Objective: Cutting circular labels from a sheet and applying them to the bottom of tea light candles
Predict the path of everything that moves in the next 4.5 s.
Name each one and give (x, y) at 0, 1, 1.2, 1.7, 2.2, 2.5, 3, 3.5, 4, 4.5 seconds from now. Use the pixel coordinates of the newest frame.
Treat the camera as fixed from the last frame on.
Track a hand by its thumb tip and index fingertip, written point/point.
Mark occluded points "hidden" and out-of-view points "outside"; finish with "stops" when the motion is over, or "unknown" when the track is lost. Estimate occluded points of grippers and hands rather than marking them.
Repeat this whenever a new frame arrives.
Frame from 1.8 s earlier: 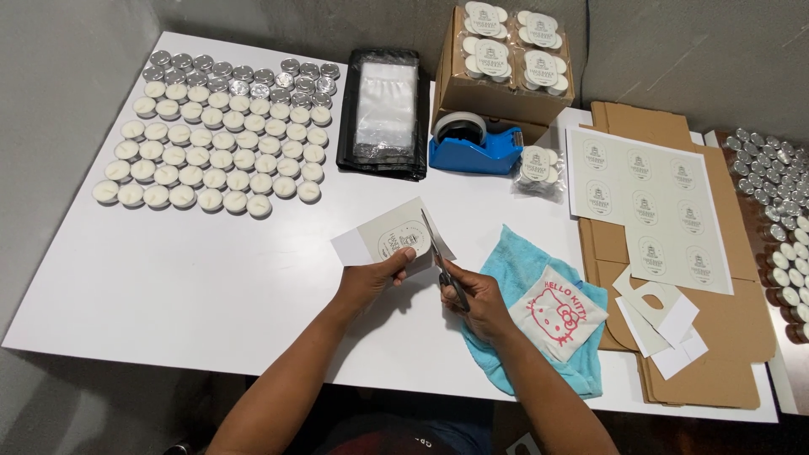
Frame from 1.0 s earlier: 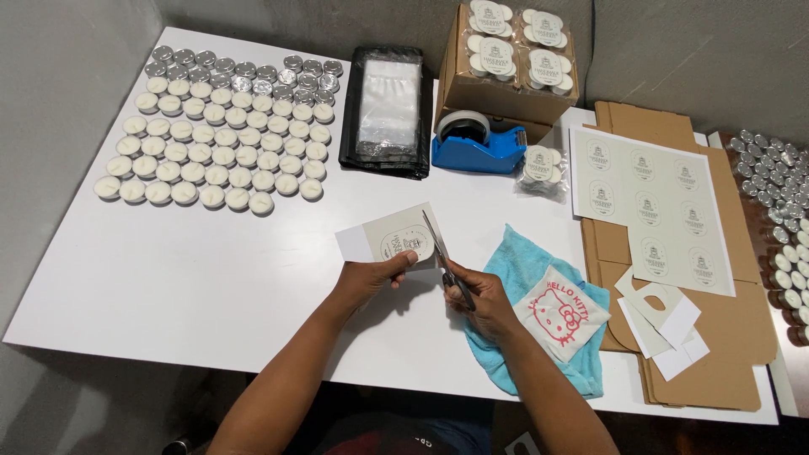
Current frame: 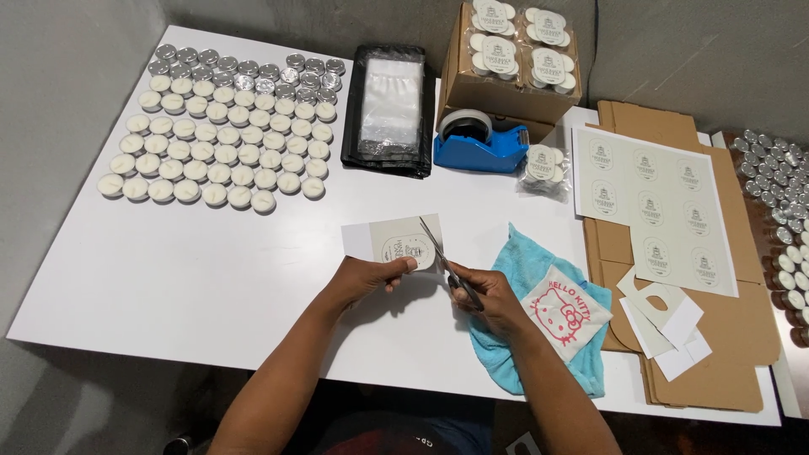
label paper offcut: (375, 236) (384, 221) (383, 220) (383, 219) (388, 217) (396, 211) (404, 207) (406, 207) stops
left hand: (406, 269)/(401, 264) (416, 260)/(409, 257) (417, 258)/(410, 258) (420, 256)/(411, 253) (417, 259)/(403, 246) (418, 253)/(357, 213) (418, 259)/(396, 228) (419, 254)/(397, 219) stops

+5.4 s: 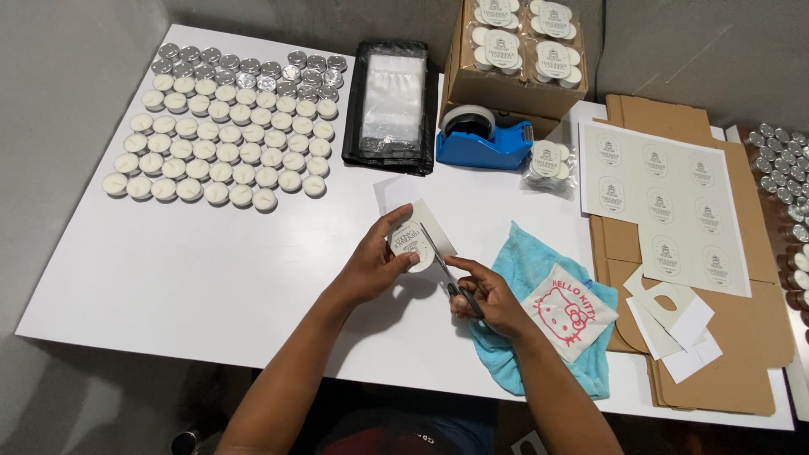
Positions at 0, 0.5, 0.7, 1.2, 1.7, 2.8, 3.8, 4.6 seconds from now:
label paper offcut: (420, 210) (423, 207) (424, 205) (426, 210) (428, 208) (429, 213) (435, 207) (443, 213)

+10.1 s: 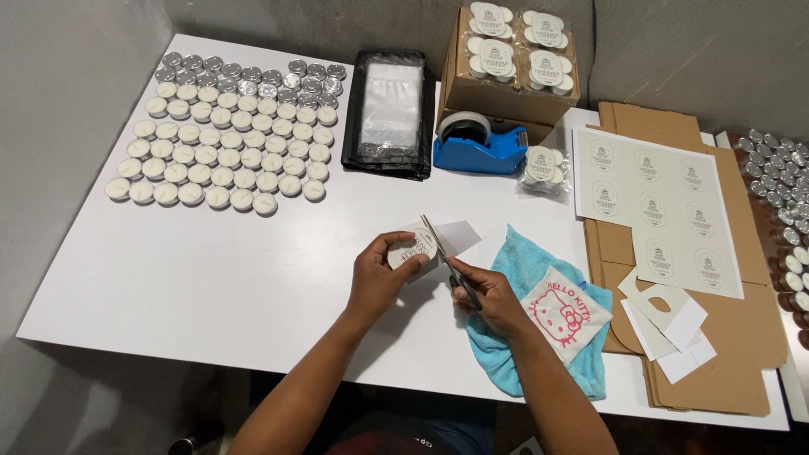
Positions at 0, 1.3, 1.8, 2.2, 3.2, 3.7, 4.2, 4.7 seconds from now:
black-handled scissors: (447, 262) (448, 265) (447, 266) (447, 266) (553, 244) (568, 252) (560, 247) (567, 260)
oval printed label: (412, 249) (408, 252) (407, 253) (407, 253) (334, 206) (325, 201) stops
label paper offcut: (450, 238) (442, 246) (440, 247) (438, 244) (414, 250) stops
left hand: (425, 260)/(411, 239) (419, 266)/(418, 242) (416, 270)/(419, 246) (414, 271)/(416, 245) (327, 217)/(326, 191) (322, 213)/(303, 189) (324, 212)/(308, 195) (324, 210)/(311, 198)
right hand: (453, 291)/(448, 259) (454, 294)/(449, 262) (453, 295)/(447, 262) (453, 297)/(448, 264) (535, 257)/(556, 240) (572, 273)/(577, 265) (550, 257)/(552, 250) (443, 259)/(456, 221)

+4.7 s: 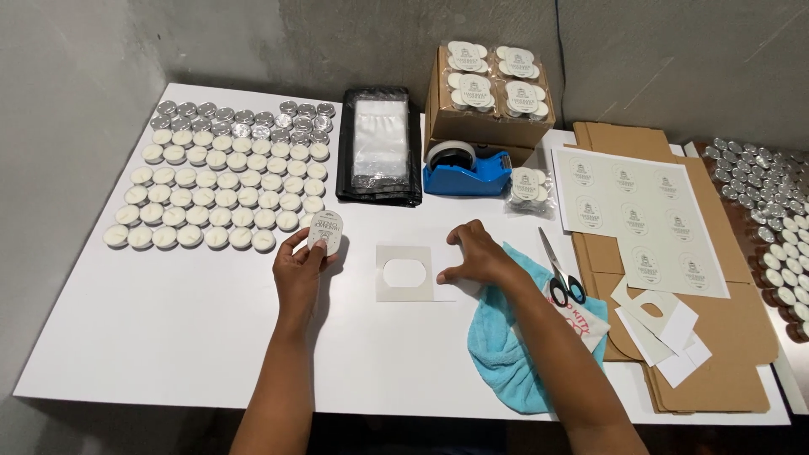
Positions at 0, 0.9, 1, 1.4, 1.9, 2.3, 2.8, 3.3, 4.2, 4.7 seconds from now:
oval printed label: (325, 233) (330, 234) (332, 234) (340, 237) (349, 241) (385, 261) (422, 243) (534, 231) stops
label paper offcut: (416, 274) (613, 246) (658, 266) (668, 307) stops
left hand: (324, 244)/(310, 233) (327, 244)/(314, 233) (328, 242)/(316, 234) (336, 246)/(326, 233) (340, 251)/(336, 236) (372, 266)/(374, 249) (376, 271)/(378, 251) (356, 260)/(357, 244) (268, 250)/(247, 239) (274, 246)/(256, 239)
right hand: (441, 282)/(451, 245) (616, 265)/(661, 258) (657, 295)/(701, 292) (671, 333)/(715, 335) (568, 233)/(588, 206) (417, 244)/(411, 232) (440, 243)/(436, 241) (545, 241)/(549, 242) (543, 273)/(542, 270) (554, 271)/(569, 273)

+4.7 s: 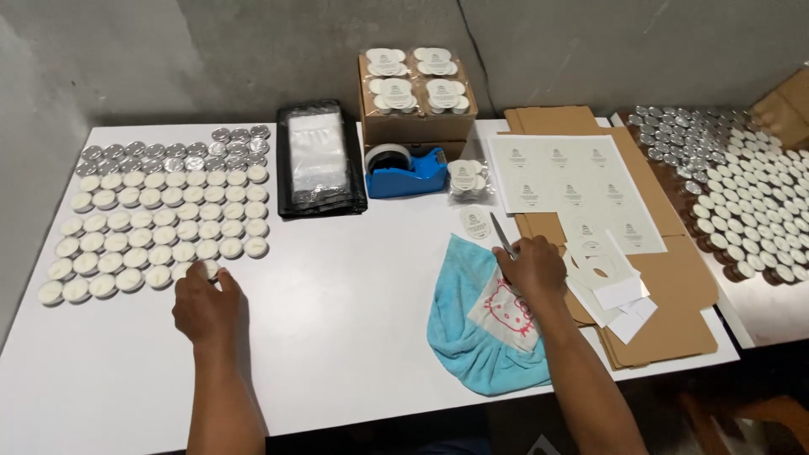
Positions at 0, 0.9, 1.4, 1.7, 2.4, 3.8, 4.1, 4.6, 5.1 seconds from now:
black-handled scissors: (507, 245) (568, 238) (578, 253) stops
white tea light candle: (209, 268) (214, 273) (233, 276) (250, 270) (321, 265) (364, 284) (368, 284) (372, 284) (367, 265)
blue Hello Kitty towel: (488, 317) (488, 317) (488, 317) (477, 307) (453, 310) (434, 311) stops
left hand: (221, 275)/(202, 271) (226, 278)/(205, 269) (247, 280)/(225, 270) (262, 274)/(242, 263) (325, 277)/(321, 256) (375, 287)/(371, 274) (378, 284)/(375, 276) (379, 289)/(373, 273) (370, 271)/(365, 252)
right hand: (499, 252)/(515, 252) (564, 245)/(568, 237) (435, 270)/(455, 255) (431, 274)/(440, 259) (398, 265)/(392, 261) (374, 283)/(363, 266) (377, 275)/(364, 262) (380, 270)/(364, 261) (380, 270)/(371, 267)

